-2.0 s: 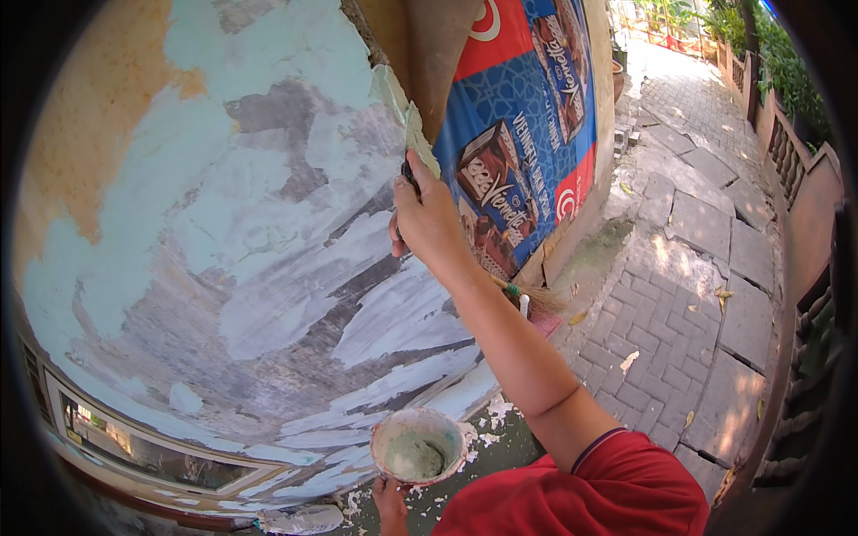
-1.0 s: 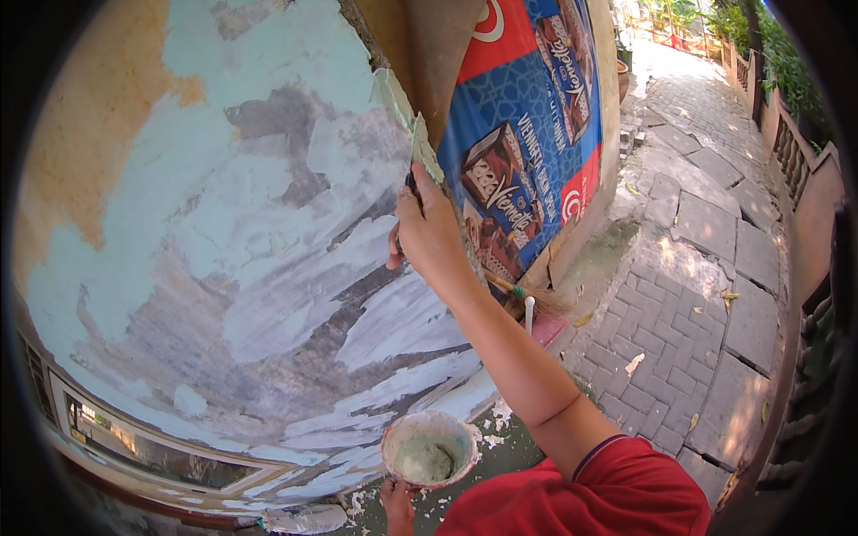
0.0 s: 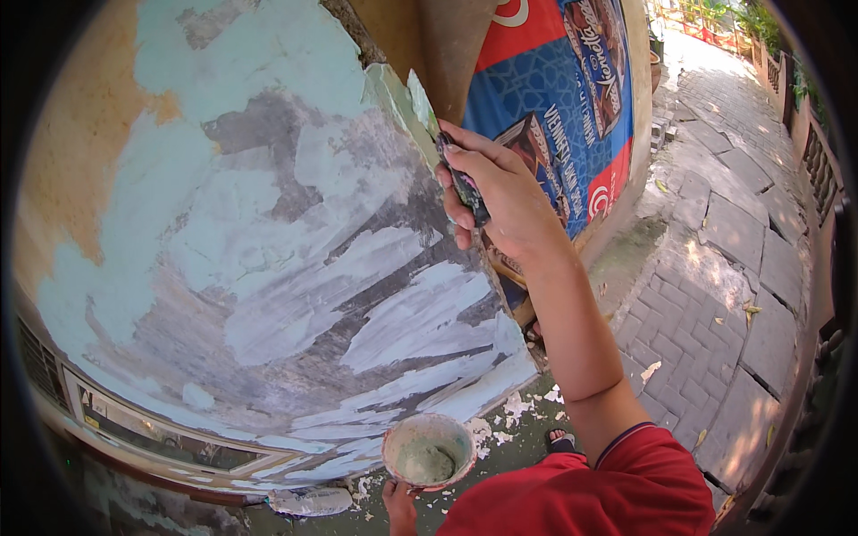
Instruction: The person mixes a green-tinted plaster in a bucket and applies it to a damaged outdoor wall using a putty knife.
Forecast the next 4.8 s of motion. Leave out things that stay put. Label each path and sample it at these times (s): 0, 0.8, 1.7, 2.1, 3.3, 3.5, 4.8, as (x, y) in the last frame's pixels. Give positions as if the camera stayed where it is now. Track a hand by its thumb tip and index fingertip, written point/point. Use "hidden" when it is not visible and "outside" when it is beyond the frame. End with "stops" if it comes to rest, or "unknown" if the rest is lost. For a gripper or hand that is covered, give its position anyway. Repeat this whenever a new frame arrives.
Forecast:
small plaster-stained orange bucket: (428, 452) (436, 445) (427, 450) (440, 435) (463, 430) (464, 429) (448, 432)
black-handled putty knife: (441, 141) (451, 237) (480, 230) (559, 304) (483, 437) (472, 443) (492, 258)
left hand: (405, 482)/(403, 484) (410, 478)/(409, 476) (403, 475)/(401, 475) (412, 461)/(413, 461) (434, 464)/(431, 466) (435, 465)/(431, 466) (416, 464)/(417, 462)
right hand: (457, 148)/(438, 127) (445, 279)/(458, 237) (476, 263)/(489, 228) (563, 310)/(559, 301) (487, 431)/(496, 431) (475, 441)/(482, 441) (497, 291)/(500, 262)

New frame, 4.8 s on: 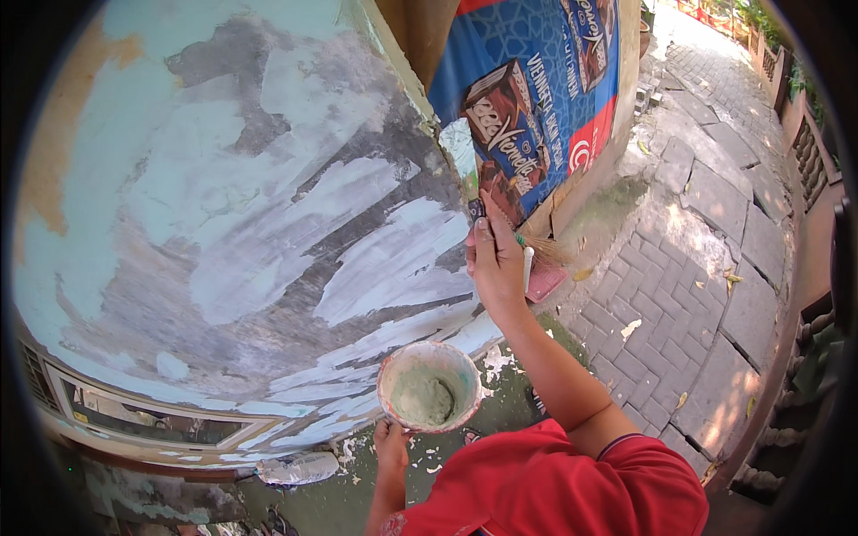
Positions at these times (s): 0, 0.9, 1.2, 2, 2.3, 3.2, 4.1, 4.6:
small plaster-stained orange bucket: (429, 387) (415, 400) (418, 398) (422, 401) (420, 403) (422, 398) (417, 407) (411, 415)
black-handled putty knife: (473, 194) (420, 173) (419, 172) (408, 118) (465, 172) (435, 119) (438, 195) (416, 210)
left hand: (399, 423)/(399, 420) (385, 430)/(386, 428) (389, 430)/(389, 427) (395, 433)/(394, 429) (394, 434)/(392, 433) (397, 431)/(397, 431) (392, 442)/(389, 441) (389, 448)/(387, 447)
right hand: (479, 229)/(482, 199) (407, 202)/(426, 171) (406, 195)/(427, 166) (406, 153)/(418, 126) (474, 183)/(467, 158) (432, 146)/(436, 113) (423, 222)/(447, 191) (399, 245)/(424, 208)

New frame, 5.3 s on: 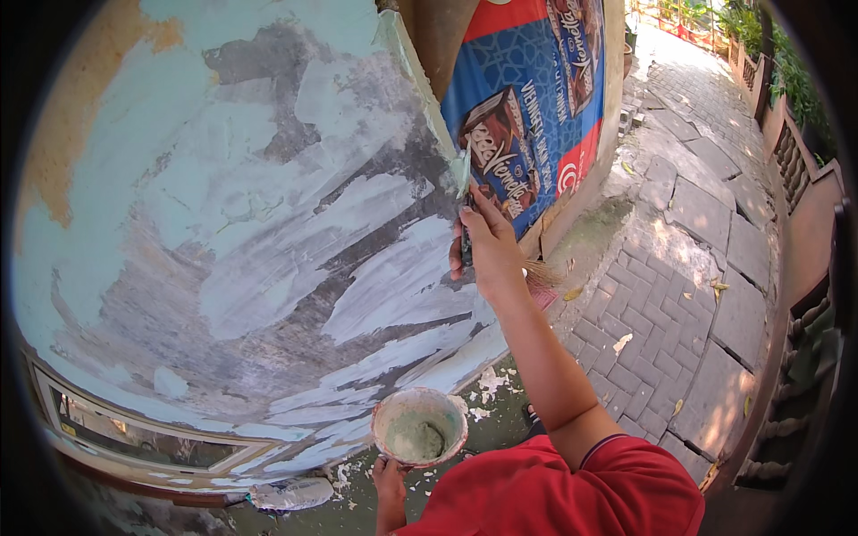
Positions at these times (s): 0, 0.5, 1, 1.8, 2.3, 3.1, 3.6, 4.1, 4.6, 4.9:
small plaster-stained orange bucket: (420, 427) (419, 425) (418, 425) (424, 423) (422, 424) (424, 424) (423, 424) (427, 424) (443, 426) (446, 430)
black-handled putty knife: (466, 198) (468, 198) (458, 231) (452, 204) (438, 214) (464, 194) (487, 150) (468, 123) (484, 134) (459, 51)
left hand: (395, 461)/(393, 461) (395, 459)/(394, 457) (393, 458)/(390, 458) (396, 454)/(394, 455) (395, 455)/(393, 455) (399, 455)/(396, 454) (399, 457)/(397, 455) (409, 459)/(404, 454) (426, 462)/(422, 458) (433, 467)/(430, 466)
right hand: (465, 210)/(465, 186) (472, 224)/(472, 186) (445, 261)/(460, 232) (428, 238)/(454, 213) (408, 232)/(440, 216) (453, 213)/(466, 183) (498, 165)/(475, 152) (487, 133)/(452, 124) (500, 137)/(475, 143) (468, 38)/(458, 52)

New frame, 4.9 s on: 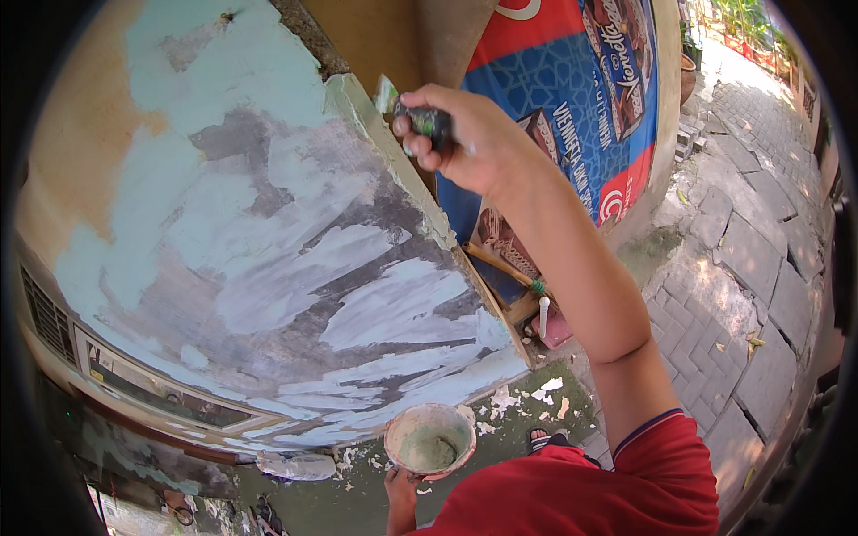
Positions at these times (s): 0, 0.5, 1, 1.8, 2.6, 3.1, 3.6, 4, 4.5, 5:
small plaster-stained orange bucket: (429, 441) (452, 470) (453, 473) (475, 463) (473, 464) (478, 461) (482, 459) (486, 457) (461, 465) (415, 474)
black-handled putty knife: (404, 113) (439, 161) (493, 179) (438, 161) (393, 70) (358, 76) (366, 83) (400, 79) (412, 112) (338, 89)
left hand: (407, 471)/(405, 469) (440, 495)/(437, 496) (451, 498)/(447, 497) (478, 490)/(475, 489) (473, 493)/(470, 488) unknown
right hand: (409, 97)/(406, 112) (447, 145)/(445, 154) (517, 186)/(501, 184) (466, 156)/(453, 146) (415, 80)/(396, 64) (380, 86)/(360, 67) (390, 89)/(370, 73) (422, 88)/(405, 69) (426, 138)/(416, 100) (334, 119)/(351, 83)

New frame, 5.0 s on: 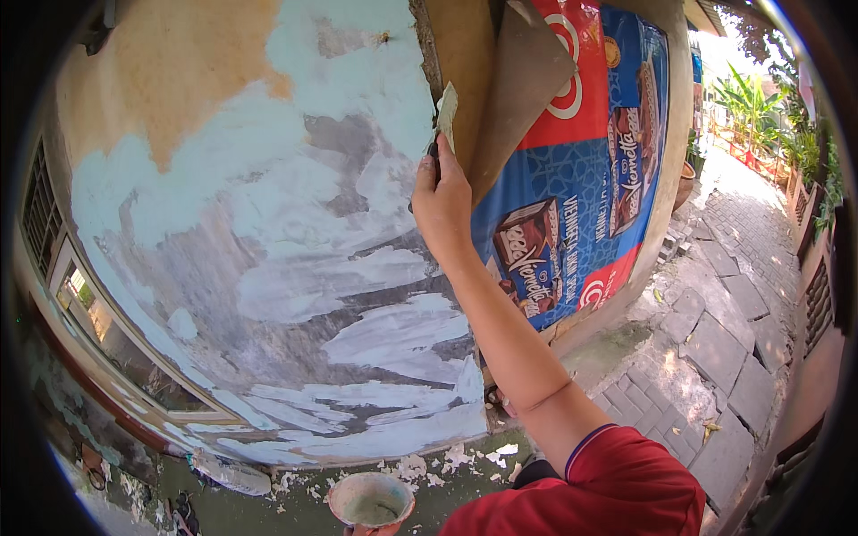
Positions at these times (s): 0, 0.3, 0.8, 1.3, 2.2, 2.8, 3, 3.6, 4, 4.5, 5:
black-handled putty knife: (437, 138) (423, 142) (408, 178) (426, 167) (404, 171) (446, 186) (454, 183) (403, 143) (399, 178) (461, 159) (466, 185)
right hand: (429, 160)/(445, 137) (405, 163)/(428, 142) (396, 201)/(421, 174) (415, 195)/(435, 171) (384, 201)/(409, 175) (439, 213)/(454, 187) (442, 204)/(453, 182) (382, 164)/(414, 142) (382, 208)/(405, 181) (468, 186)/(470, 155) (478, 216)/(473, 186)

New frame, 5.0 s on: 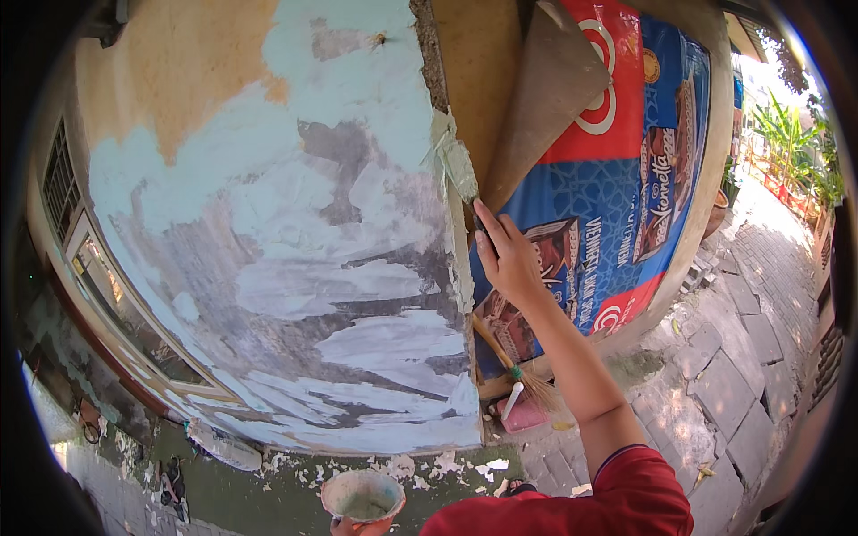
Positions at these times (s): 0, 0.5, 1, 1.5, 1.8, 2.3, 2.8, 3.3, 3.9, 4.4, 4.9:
small plaster-stained orange bucket: (362, 500) (379, 490) (376, 490) (379, 494) (382, 492) (381, 487) (380, 489) (388, 483) (382, 486) (392, 473) (411, 451)
black-handled putty knife: (473, 201) (473, 210) (472, 212) (477, 198) (491, 272) (483, 238) (493, 290) (500, 349) (500, 292) (512, 341) (487, 396)
left hand: (364, 496)/(364, 490) (364, 507)/(361, 502) (368, 512)/(363, 505) (364, 509)/(361, 505) (380, 512)/(368, 508) (372, 505)/(366, 504) (378, 510)/(369, 507) (377, 501)/(370, 503) (371, 511)/(365, 509) (379, 496)/(375, 496) (385, 476)/(386, 480)
right hand: (483, 236)/(480, 203) (484, 242)/(481, 211) (483, 248)/(479, 216) (492, 238)/(487, 205) (503, 296)/(496, 268) (502, 273)/(491, 242) (503, 320)/(496, 293) (512, 367)/(506, 344) (517, 308)/(507, 292) (529, 352)/(518, 340) (511, 401)/(501, 393)

